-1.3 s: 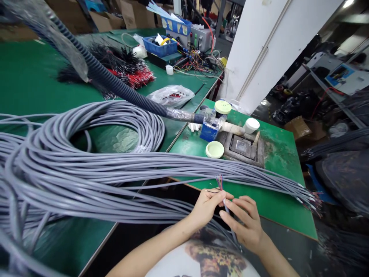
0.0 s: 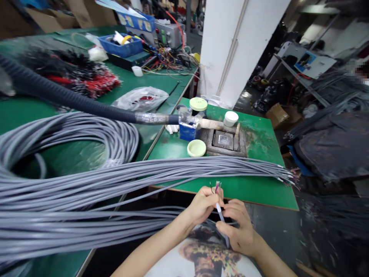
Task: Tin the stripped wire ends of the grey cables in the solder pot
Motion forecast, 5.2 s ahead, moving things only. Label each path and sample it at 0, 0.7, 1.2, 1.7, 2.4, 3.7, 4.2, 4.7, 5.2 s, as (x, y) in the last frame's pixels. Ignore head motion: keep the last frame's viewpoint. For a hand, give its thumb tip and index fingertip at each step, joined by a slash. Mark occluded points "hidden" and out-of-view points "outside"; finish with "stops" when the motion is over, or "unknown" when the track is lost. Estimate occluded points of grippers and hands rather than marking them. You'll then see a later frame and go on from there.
grey cable with stripped wire ends: hidden hidden (238, 176) (257, 175) (246, 200) (235, 192) (226, 183) (225, 202) (227, 184)
left hand: (224, 197)/(223, 209) (225, 171)/(224, 173) (229, 177)/(229, 177) (230, 192)/(232, 173) (237, 207)/(237, 187) (231, 186)/(228, 189) (220, 183)/(218, 184) (214, 181)/(214, 180) (210, 183)/(215, 181)
right hand: (228, 225)/(217, 227) (221, 204)/(215, 199) (247, 182)/(238, 177) (300, 173)/(291, 167) (255, 213)/(250, 223) (232, 192)/(228, 180) (224, 182)/(222, 184) (211, 158)/(214, 164) (199, 144)/(201, 147)

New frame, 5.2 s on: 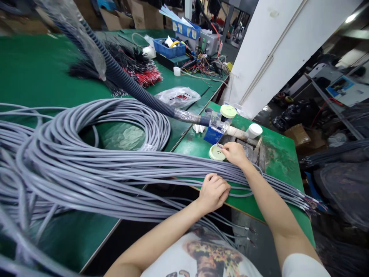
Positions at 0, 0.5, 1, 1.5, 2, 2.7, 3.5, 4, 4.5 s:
grey cable with stripped wire ends: (242, 195) (243, 195) (250, 203) (251, 204) (241, 197) (246, 198) (249, 204) (248, 212) (248, 212)
left hand: (228, 190)/(232, 190) (227, 190)/(232, 190) (227, 190)/(231, 190) (228, 190)/(231, 191) (228, 190)/(230, 190) (227, 190)/(230, 190) (227, 189)/(230, 190) (237, 175)/(234, 170) (241, 187)/(243, 187)
right hand: (221, 150)/(223, 153) (227, 147)/(228, 151) (250, 151)/(250, 154) (250, 151)/(250, 155) (224, 149)/(224, 154) (242, 146)/(242, 149) (251, 151)/(251, 156) (238, 171)/(238, 178) (251, 183)/(246, 172)

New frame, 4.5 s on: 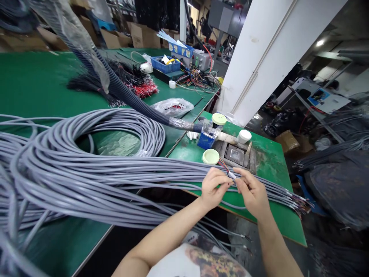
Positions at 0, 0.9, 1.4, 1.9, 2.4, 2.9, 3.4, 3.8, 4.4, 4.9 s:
grey cable with stripped wire ends: (236, 207) (238, 209) (241, 212) (238, 217) (238, 215) (269, 213) (249, 188) (246, 185) (256, 187) (253, 184)
left hand: (229, 185)/(232, 184) (234, 193)/(237, 195) (229, 195)/(233, 198) (226, 193)/(226, 194) (219, 183)/(222, 186) (219, 192)/(222, 188) (214, 189)/(218, 184) (215, 190)/(220, 187) (216, 186)/(220, 183) (217, 185)/(220, 182)
right hand: (239, 181)/(234, 171) (228, 178)/(227, 182) (227, 184)/(227, 184) (220, 178)/(224, 182) (233, 188)/(228, 182) (238, 161)/(233, 158) (223, 146)/(220, 147) (220, 145)/(217, 147) (249, 144)/(246, 145) (249, 146)/(245, 148)

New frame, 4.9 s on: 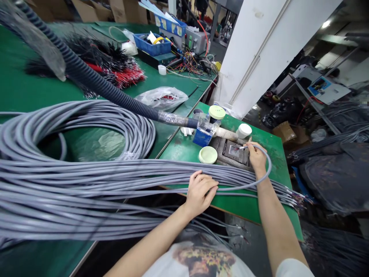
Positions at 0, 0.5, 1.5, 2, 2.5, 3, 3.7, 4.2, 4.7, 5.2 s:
grey cable with stripped wire ends: (254, 184) (256, 210) (230, 216) (251, 258) (248, 232) (241, 214) (239, 207) (238, 206) stops
right hand: (250, 144)/(246, 145) (252, 160)/(247, 156) (230, 222)/(219, 219) (243, 242)/(233, 235) (255, 224)/(248, 215) (241, 216)/(241, 223) (240, 208)/(240, 220) (238, 208)/(240, 220) (236, 207)/(237, 217) (236, 207)/(237, 217)

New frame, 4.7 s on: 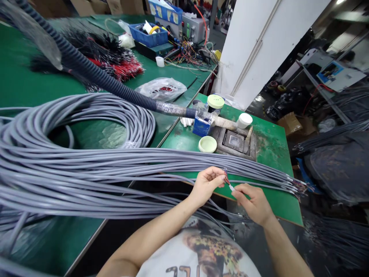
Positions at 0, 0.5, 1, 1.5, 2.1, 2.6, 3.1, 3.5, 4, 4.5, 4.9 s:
grey cable with stripped wire ends: (234, 190) (233, 189) (233, 188) (232, 187) (234, 184) (224, 174) (235, 194) (234, 192) (243, 196) (244, 196) (254, 200)
left hand: (226, 176)/(224, 177) (227, 177)/(225, 177) (226, 175)/(224, 176) (226, 178)/(223, 177) (225, 174)/(223, 177) (219, 171)/(217, 173) (217, 182)/(220, 177) (217, 182)/(221, 178) (218, 182)/(221, 178) (218, 182)/(222, 178) (221, 185)/(223, 181)
right hand: (234, 191)/(235, 201) (233, 191)/(235, 201) (233, 190)/(235, 199) (231, 189)/(233, 197) (230, 187)/(227, 179) (222, 171)/(221, 177) (211, 141)/(213, 146) (212, 140)/(213, 144) (238, 140)/(240, 145) (238, 141)/(239, 144) (271, 149)/(270, 153)

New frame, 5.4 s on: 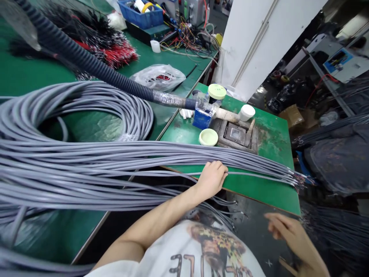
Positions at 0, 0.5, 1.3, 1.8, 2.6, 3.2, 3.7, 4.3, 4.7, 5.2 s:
grey cable with stripped wire ends: (248, 175) (262, 183) (242, 182) (239, 177) (240, 175) (242, 198) (242, 198) (237, 190) (233, 187) (241, 183)
left hand: (228, 174)/(227, 174) (228, 184)/(231, 183) (235, 173)/(231, 177) (229, 166)/(225, 165) (232, 162)/(229, 162) (235, 167)/(233, 168) (229, 164)/(226, 165) (222, 175)/(223, 172) stops
right hand: (271, 220)/(266, 220) (324, 179)/(319, 167) (245, 191)/(239, 186) (241, 181)/(236, 180) (243, 178)/(237, 180) (236, 169)/(231, 168) (232, 162)/(233, 168) (219, 135)/(225, 142) (211, 134)/(213, 138) (232, 128)/(236, 135)

